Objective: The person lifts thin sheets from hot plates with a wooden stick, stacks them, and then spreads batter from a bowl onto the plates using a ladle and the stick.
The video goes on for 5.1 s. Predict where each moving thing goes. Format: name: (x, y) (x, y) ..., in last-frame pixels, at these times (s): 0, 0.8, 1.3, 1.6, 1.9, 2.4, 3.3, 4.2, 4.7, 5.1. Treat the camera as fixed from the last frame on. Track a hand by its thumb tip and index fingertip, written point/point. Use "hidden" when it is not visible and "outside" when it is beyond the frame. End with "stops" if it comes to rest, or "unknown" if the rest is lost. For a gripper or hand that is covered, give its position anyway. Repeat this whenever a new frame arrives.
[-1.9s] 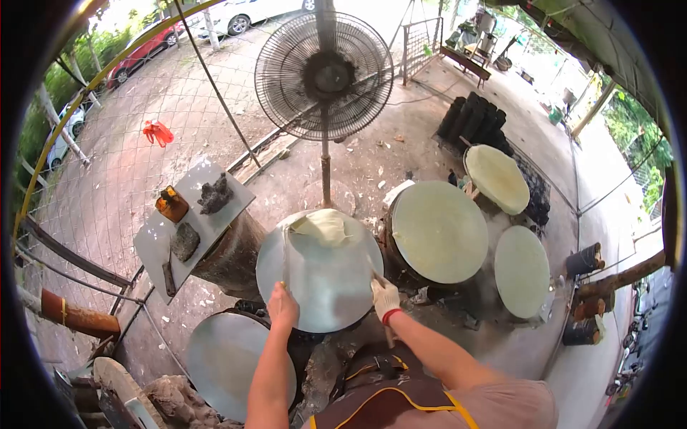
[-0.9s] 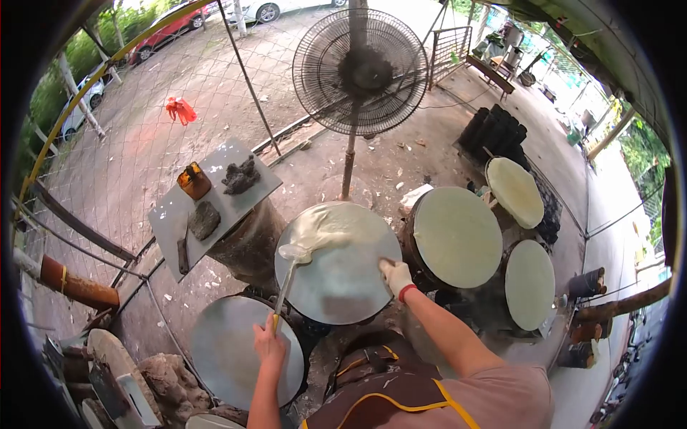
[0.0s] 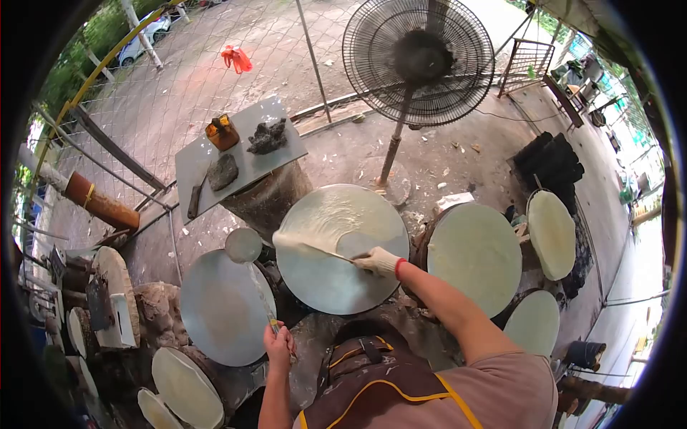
long-handled metal ladle: (259, 283) (311, 327) (315, 326) (304, 331) (261, 330) (216, 389) (307, 404) (319, 372) (339, 366) (351, 363)
flat wooden spreading stick: (338, 256) (344, 275) (395, 259) (383, 300) (317, 332) (328, 325) (384, 327) (385, 291) (390, 278) (390, 268)
left hand: (285, 328)/(283, 326) (331, 380)/(321, 374) (333, 378)/(321, 370) (315, 377)/(306, 367) (277, 380)/(273, 372) (240, 421)/(238, 413) outside/(325, 422) (331, 412)/(329, 403) (347, 401)/(345, 393) (356, 391)/(357, 391)
right hand: (358, 262)/(356, 261) (369, 272)/(366, 272) (395, 262)/(391, 261) (394, 313)/(389, 307) (320, 343)/(317, 338) (325, 334)/(328, 332) (395, 343)/(394, 336) (394, 304)/(389, 292) (392, 290)/(389, 282) (399, 280)/(396, 274)

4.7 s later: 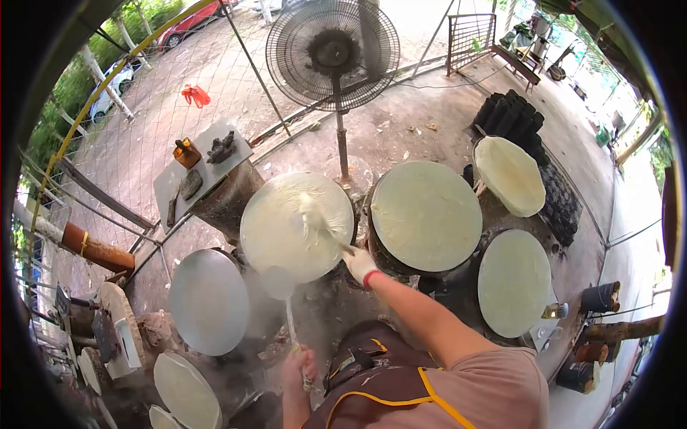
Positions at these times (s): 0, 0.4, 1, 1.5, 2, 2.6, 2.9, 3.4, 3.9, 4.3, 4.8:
long-handled metal ladle: (290, 316) (304, 316) (294, 268) (271, 311) (293, 428) outside outside outside outside (214, 370) (196, 289)
flat wooden spreading stick: (340, 241) (333, 228) (332, 272) (348, 276) (313, 336) (268, 405) outside outside outside (253, 299) (219, 289)
left hand: (304, 353)/(303, 347) (314, 345)/(316, 345) (317, 287)/(315, 289) (294, 326)/(290, 335) (312, 418)/(316, 423) outside outside outside outside (239, 388)/(240, 389) (212, 313)/(206, 309)
right hand: (343, 252)/(341, 246) (343, 237)/(342, 235) (339, 278)/(337, 276) (347, 273)/(344, 273) (321, 275)/(317, 269) (299, 390)/(287, 388) (307, 421)/(296, 421) outside outside (274, 310)/(268, 299) (232, 307)/(235, 297)

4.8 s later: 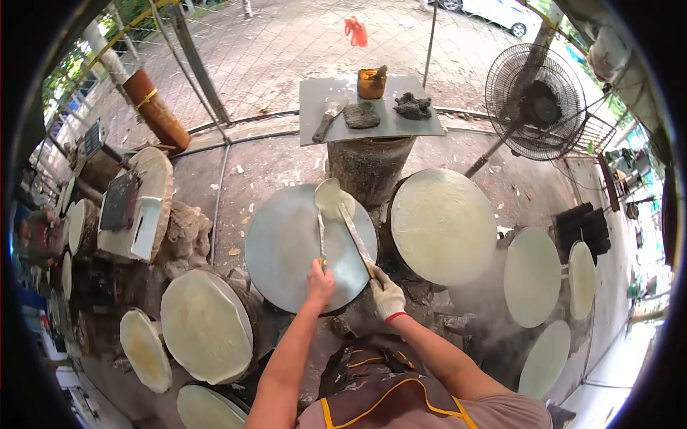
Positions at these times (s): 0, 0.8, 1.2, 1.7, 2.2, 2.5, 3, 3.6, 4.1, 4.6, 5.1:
long-handled metal ladle: (322, 234) (274, 234) (258, 245) (242, 284) (228, 290) (225, 324) (236, 369) (259, 382) (269, 389) (245, 421) (247, 428)
flat wooden spreading stick: (364, 253) (335, 250) (314, 243) (346, 233) (301, 246) (302, 239) (324, 270) (330, 216) (346, 275) (301, 337) (322, 337)
left hand: (327, 270)/(320, 262) (265, 279)/(260, 258) (247, 292)/(243, 270) (241, 328)/(233, 310) (261, 327)/(254, 320) (265, 349)/(261, 344) (279, 382)/(273, 378) (304, 393)/(298, 389) (307, 406)/(302, 400) outside outside
right hand: (375, 280)/(377, 270) (339, 266)/(342, 261) (321, 256)/(318, 254) (346, 243)/(346, 241) (318, 252)/(317, 252) (318, 238)/(318, 241) (348, 260)/(349, 266) (345, 225)/(343, 229) (369, 268)/(365, 268) (311, 351)/(310, 344) (318, 347)/(320, 341)

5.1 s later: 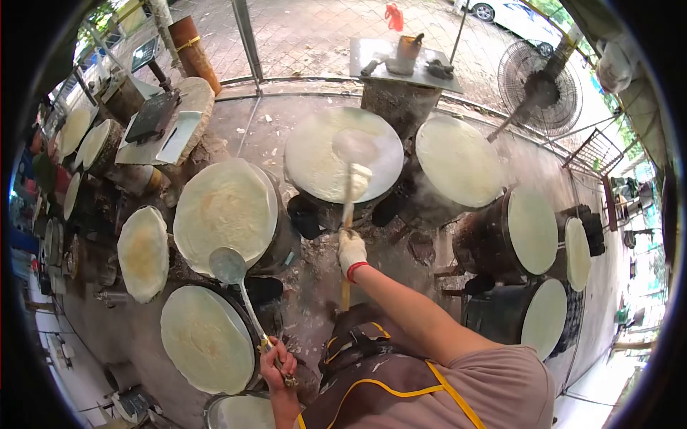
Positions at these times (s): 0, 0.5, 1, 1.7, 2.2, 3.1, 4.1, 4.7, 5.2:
long-handled metal ladle: (250, 309) (301, 286) (379, 228) (345, 228) (343, 223) (363, 216) (368, 183) (253, 365) outside
flat wooden spreading stick: (348, 223) (384, 219) (409, 185) (406, 155) (401, 196) (385, 139) (408, 174) (266, 263) (174, 294)
thin round pale sheet: (207, 339) (207, 339) (207, 339) (207, 339) (207, 339) (207, 339) (207, 339) (207, 339) (197, 350)
left hand: (272, 349)/(274, 340) (323, 323)/(322, 314) (403, 270)/(400, 261) (366, 268)/(362, 261) (357, 261)/(355, 255) (377, 246)/(375, 243) (385, 214)/(390, 213) (277, 377)/(279, 372) outside
right hand: (343, 231)/(344, 231) (386, 234)/(385, 233) (420, 195)/(418, 198) (408, 160)/(405, 154) (414, 209)/(409, 205) (395, 145)/(391, 146) (417, 180)/(410, 179) (287, 284)/(292, 282) (192, 314)/(200, 309)

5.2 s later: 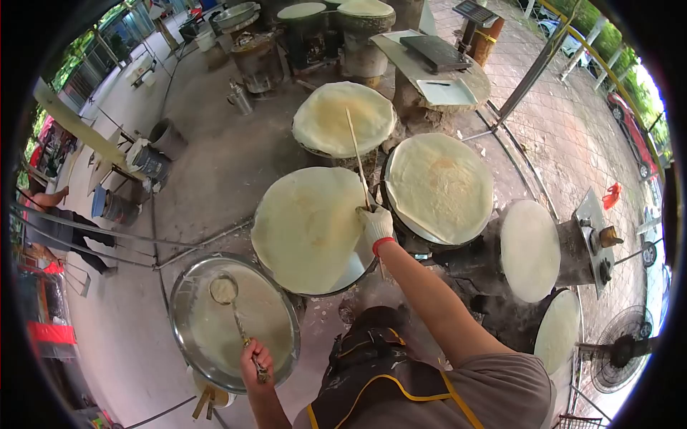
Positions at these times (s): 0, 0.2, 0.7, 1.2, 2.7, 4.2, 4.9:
long-handled metal ladle: (238, 322) (244, 313) (322, 285) (314, 289) (286, 300) (281, 371) (287, 372)
flat wooden spreading stick: (363, 180) (377, 170) (493, 169) (487, 133) (299, 283) (335, 395) (313, 389)
thin round pale sheet: (309, 228) (316, 219) (436, 189) (441, 181) (341, 117) stops
left hand: (251, 340)/(253, 342) (251, 330)/(254, 334) (324, 302)/(330, 300) (320, 308)/(325, 306) (289, 326)/(300, 325) (288, 392)/(293, 387) (299, 383)/(306, 382)
right hand: (358, 210)/(362, 213) (362, 198)/(363, 199) (488, 187)/(491, 191) (490, 166)/(491, 167) (322, 282)/(311, 262) (419, 254)/(422, 250) (343, 339)/(342, 338)

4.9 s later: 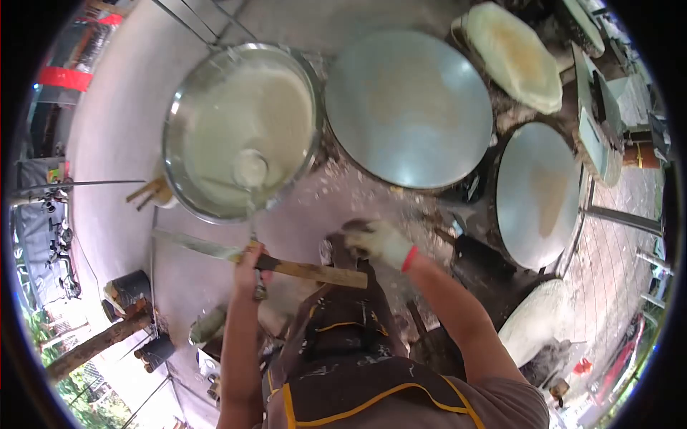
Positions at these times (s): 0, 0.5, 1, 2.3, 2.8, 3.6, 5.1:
long-handled metal ladle: (252, 220) (206, 193) (221, 136) (515, 285) (610, 261) (574, 180) (530, 145)
flat wooden spreading stick: (263, 262) (279, 171) (254, 122) (509, 265) (547, 290) (555, 234) (567, 217)
left hand: (254, 243)/(263, 248) (211, 216)/(217, 223) (225, 165)/(223, 171) (483, 296)/(466, 305) (579, 285)/(581, 281) (548, 176)/(551, 171) (481, 145)/(508, 133)
right hand: (349, 237)/(344, 233) (288, 199)/(293, 190) (259, 134)/(262, 139) (489, 303)/(505, 279) (533, 306)/(538, 296) (550, 243)/(547, 236) (566, 235)/(559, 230)

